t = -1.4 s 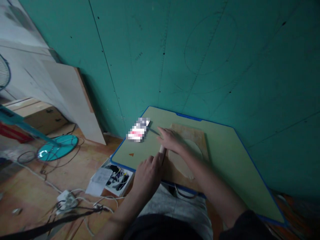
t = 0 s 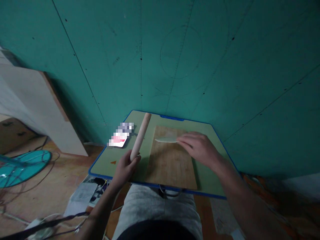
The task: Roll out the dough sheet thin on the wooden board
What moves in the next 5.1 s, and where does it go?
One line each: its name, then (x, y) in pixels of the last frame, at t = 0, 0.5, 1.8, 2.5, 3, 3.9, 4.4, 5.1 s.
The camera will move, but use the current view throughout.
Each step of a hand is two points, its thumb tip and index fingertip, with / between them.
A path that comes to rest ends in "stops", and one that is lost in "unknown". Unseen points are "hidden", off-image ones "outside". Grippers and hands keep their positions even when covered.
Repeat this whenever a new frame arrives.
wooden rolling pin: (140, 138) (143, 139) (145, 141) (146, 141) (173, 155) (180, 163) (176, 161) (178, 161)
round flat dough sheet: (171, 139) (172, 160) (177, 158) (170, 157) stops
left hand: (141, 156)/(140, 155) (142, 157)/(140, 158) (143, 159)/(140, 159) (143, 158)/(140, 160) (159, 165)/(161, 161) (193, 209)/(199, 200) (185, 204)/(196, 197) (175, 196)/(193, 194)
right hand: (179, 142)/(175, 145) (162, 170)/(164, 154) (181, 169)/(175, 161) (166, 176)/(167, 159) (185, 141)/(183, 136) (182, 146)/(182, 138) (168, 142)/(172, 135) (170, 145)/(172, 138)

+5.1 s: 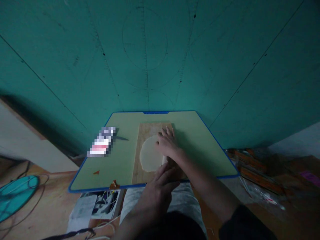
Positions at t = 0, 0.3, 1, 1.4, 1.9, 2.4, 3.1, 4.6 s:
wooden rolling pin: (166, 155) (165, 155) (165, 156) (171, 158) (162, 157) (173, 157) (164, 157) (164, 161)
left hand: (166, 190)/(182, 183) (168, 191)/(181, 184) (163, 186)/(176, 179) (176, 193)/(186, 187) (160, 186)/(173, 174) (186, 190)/(193, 186) (171, 190)/(180, 175) (170, 197)/(182, 176)
right hand: (156, 141)/(158, 133) (157, 140)/(155, 134) (157, 142)/(158, 133) (168, 144)/(165, 134) (149, 142)/(151, 134) (168, 145)/(165, 134) (146, 144)/(150, 134) (141, 150)/(145, 138)

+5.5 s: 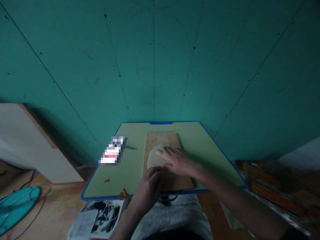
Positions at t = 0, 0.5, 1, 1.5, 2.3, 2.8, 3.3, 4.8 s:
wooden rolling pin: (173, 169) (181, 168) (177, 162) (177, 163) (177, 161) (178, 164) (174, 157) (175, 158)
left hand: (161, 179)/(166, 176) (172, 164)/(169, 153) (173, 166)/(170, 160) (172, 175)/(167, 159) (173, 168)/(168, 156) (174, 175)/(171, 161) (173, 162)/(170, 155) (169, 157)/(167, 155)
right hand: (163, 165)/(156, 152) (173, 165)/(169, 152) (173, 163)/(174, 152) (176, 154)/(177, 151) (178, 152)/(176, 150) (180, 156)/(178, 153) (175, 145)/(174, 144) (172, 151)/(172, 152)

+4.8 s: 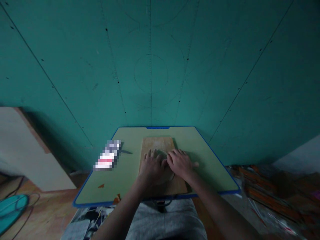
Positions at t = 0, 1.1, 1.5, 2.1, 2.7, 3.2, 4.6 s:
wooden rolling pin: (171, 163) (169, 155) (170, 161) (172, 164) stops
left hand: (165, 161)/(163, 160) (167, 159)/(166, 157) (170, 170)/(168, 163) (172, 182)/(171, 167) (177, 190)/(175, 174) (176, 189)/(174, 177) (174, 189)/(172, 176)
right hand: (168, 156)/(168, 156) (166, 148)/(166, 147) (168, 154)/(167, 151) (171, 160)/(169, 158) (174, 164)/(171, 162) (174, 163)/(172, 164) (177, 160)/(175, 165)

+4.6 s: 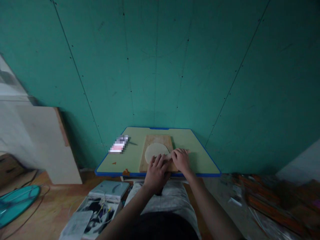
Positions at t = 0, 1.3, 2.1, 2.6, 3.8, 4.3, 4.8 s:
left hand: (170, 173)/(169, 162) (163, 173)/(168, 165) stops

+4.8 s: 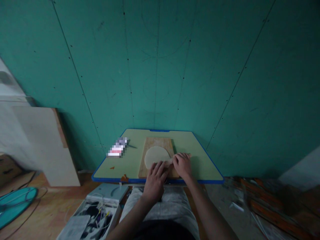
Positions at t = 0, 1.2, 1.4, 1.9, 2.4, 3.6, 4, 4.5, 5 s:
wooden rolling pin: (171, 161) (171, 162) (171, 161) (170, 155) (170, 155) (167, 139) (162, 141) stops
left hand: (163, 179)/(169, 171) (164, 185)/(170, 171) (169, 183)/(169, 165) (167, 157)/(164, 150) (167, 155)/(164, 154) (155, 137)/(154, 143) (146, 134)/(149, 136) (148, 136)/(150, 136) (148, 138)/(150, 137)
right hand: (175, 156)/(173, 161) (175, 157)/(173, 161) (174, 156)/(172, 159) (169, 149)/(169, 151) (172, 150)/(170, 153) (179, 132)/(177, 134) (178, 132)/(176, 134) (178, 134)/(177, 135) (174, 136)/(173, 137)

